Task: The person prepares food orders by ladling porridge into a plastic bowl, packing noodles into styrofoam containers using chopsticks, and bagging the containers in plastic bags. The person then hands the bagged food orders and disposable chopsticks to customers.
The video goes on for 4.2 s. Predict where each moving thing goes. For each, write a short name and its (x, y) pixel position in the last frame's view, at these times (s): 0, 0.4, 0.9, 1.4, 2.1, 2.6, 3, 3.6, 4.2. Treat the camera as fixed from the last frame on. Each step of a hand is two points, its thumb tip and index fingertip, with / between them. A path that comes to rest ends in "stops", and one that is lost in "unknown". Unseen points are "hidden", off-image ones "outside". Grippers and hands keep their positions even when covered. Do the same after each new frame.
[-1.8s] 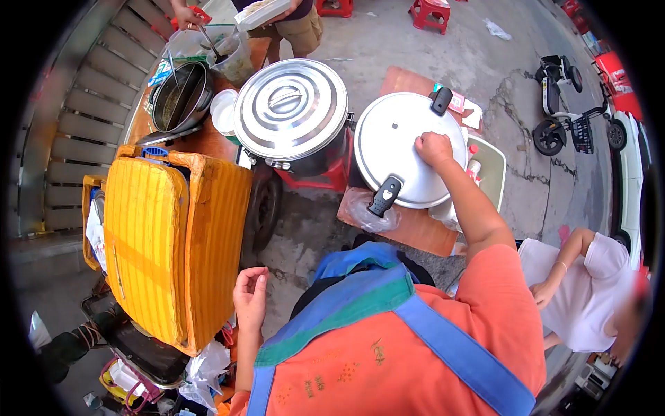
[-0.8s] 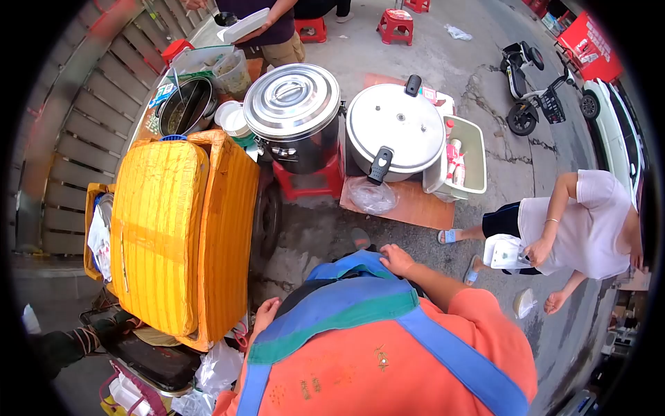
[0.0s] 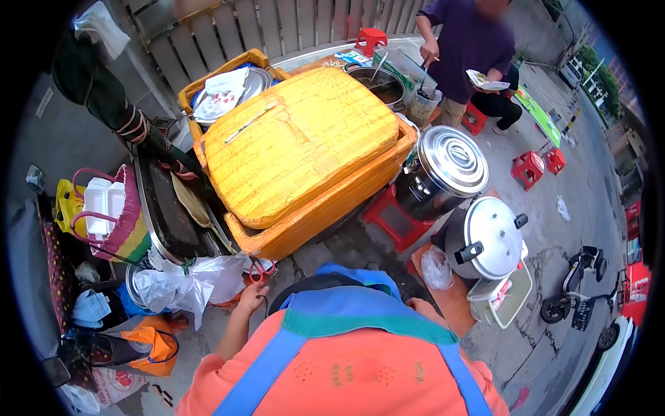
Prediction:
wrapped pair of disposable chopsticks: (249, 123) (256, 117) (292, 124) (304, 214) (389, 234) (442, 213) (394, 223) (271, 258) (114, 172)
left hand: (268, 290)/(265, 285) (251, 127)/(245, 125) (292, 142)/(297, 145) (269, 257)/(274, 255) (360, 230)/(357, 233) (451, 214)/(445, 217) (405, 221)/(396, 231) (234, 273)/(233, 280) (162, 329)/(161, 326)
right hand: (407, 308)/(408, 305) (411, 260)/(410, 256) (373, 182)/(364, 177) (297, 197)/(290, 205) (434, 222)/(421, 224) (467, 189)/(463, 192) (417, 202)/(416, 206) (268, 267)/(258, 262) (99, 196)/(105, 191)

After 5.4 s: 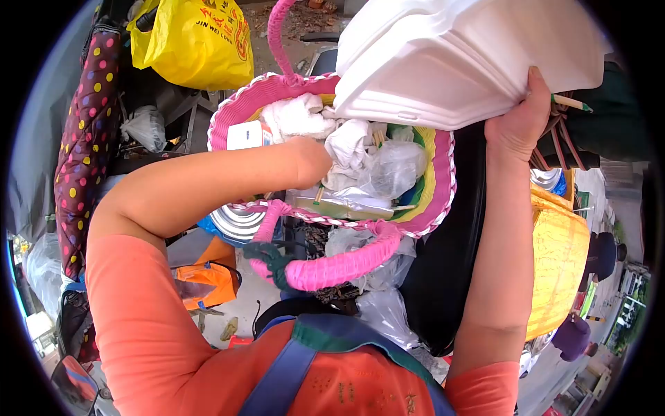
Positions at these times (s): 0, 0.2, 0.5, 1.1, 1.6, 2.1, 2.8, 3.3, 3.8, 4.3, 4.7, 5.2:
wrapped pair of disposable chopsticks: (566, 101) (567, 99) (567, 99) (535, 83) hidden (592, 299) hidden hidden hidden hidden hidden hidden
bundle of wrapped disposable chopsticks: hidden (329, 174) (329, 170) (153, 52) (83, 173) (280, 320) (556, 229) (550, 190) (531, 178) (533, 164) (526, 168) (524, 166)
stack of white styrofoam containers: (457, 57) (454, 62) (453, 68) (415, 66) (531, 83) (553, 294) (552, 283) stops
crumpled clear plastic bag: (393, 168) (393, 168) (393, 168) (393, 168) (393, 168) (393, 168) (393, 168) (378, 171) (368, 190) (394, 177) (394, 177) (392, 141)
left hand: (301, 175)/(307, 171) (317, 188)/(315, 177) (298, 177)/(299, 166) (151, 115)/(174, 109) (114, 197)/(147, 170) (286, 356)/(311, 350) (259, 120)/(283, 124) (353, 201)/(369, 195) (378, 153)/(380, 149) (349, 100)/(344, 92) (415, 180)/(427, 141) (386, 189)/(387, 185)
right hand: (536, 72)/(522, 50) (534, 70)/(516, 49) (536, 69)/(517, 48) (490, 57)/(482, 43) unknown

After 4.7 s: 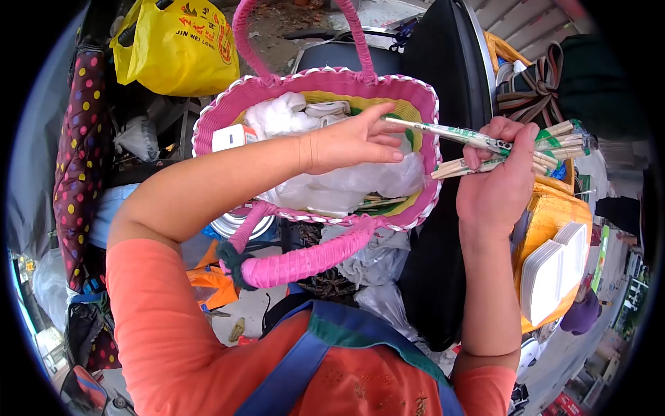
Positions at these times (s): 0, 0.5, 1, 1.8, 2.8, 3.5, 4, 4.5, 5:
bundle of wrapped disposable chopsticks: (514, 153) (512, 151) (514, 150) (499, 143) (459, 132) (458, 134) (449, 133) (458, 134) (450, 134)
crumpled clear plastic bag: (364, 179) (376, 134) (378, 159) (378, 162) (373, 161) (372, 154) (373, 155) (366, 147) (366, 147)
left hand: (398, 173)/(410, 130) (375, 182)/(377, 178) (362, 216)/(372, 205) (367, 55)/(388, 64) (332, 219)/(337, 205) (326, 189)/(339, 176) (323, 199)/(329, 189) (361, 173)/(354, 178) (325, 165)/(321, 162)
right hand: (524, 124)/(501, 137) (530, 126)/(502, 138) (530, 125)/(504, 138) (519, 121)/(484, 108) (431, 115)/(428, 121) (433, 120)/(430, 120) (428, 122)/(425, 122) (430, 125)/(430, 122) (407, 140)/(416, 105)

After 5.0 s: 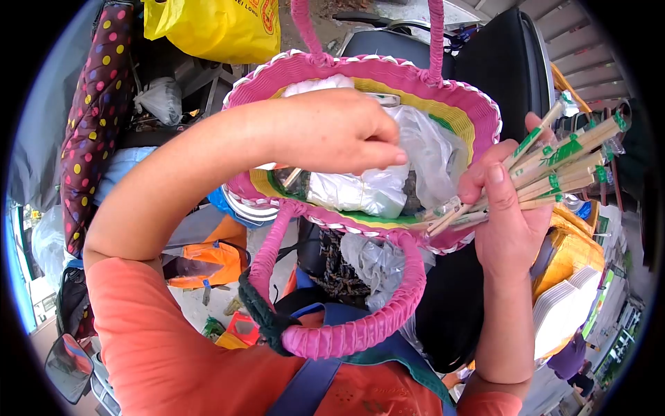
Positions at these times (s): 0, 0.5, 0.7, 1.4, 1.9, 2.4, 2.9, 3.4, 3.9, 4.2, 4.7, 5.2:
bundle of wrapped disposable chopsticks: (530, 172) (537, 177) (530, 181) (598, 291) (460, 401) (460, 388) (410, 399) (433, 390) (451, 383) (451, 383) hidden hidden
stack of white styrofoam containers: (566, 310) (566, 310) (566, 310) (566, 310) (566, 310) (563, 316) (564, 269) (565, 348) (530, 385) (518, 408) outside hidden
left hand: (380, 168)/(372, 162) (339, 182)/(343, 179) (397, 104)/(406, 112) outside (393, 406)/(428, 395) (543, 347)/(544, 303) (555, 283)/(548, 261) (548, 372)/(553, 353) (525, 404)/(529, 390) outside/(523, 415) outside (342, 413)/outside
right hand: (486, 166)/(498, 127) (494, 163)/(505, 152) (496, 164)/(502, 161) (619, 294)/(625, 274) outside (451, 394)/(453, 391) (415, 396)/(415, 395) (440, 389)/(439, 389) (454, 390)/(450, 382) (464, 393)/(464, 388) (508, 414)/(525, 407) unknown

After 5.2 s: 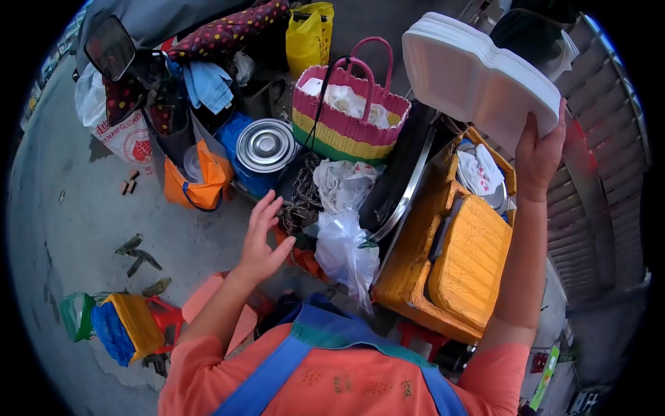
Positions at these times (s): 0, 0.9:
stack of white styrofoam containers: (480, 81) (365, 92)
left hand: (289, 241)/(279, 200) (249, 263)/(249, 260)
right hand: (530, 116)/(557, 100) (400, 223)/(403, 198)

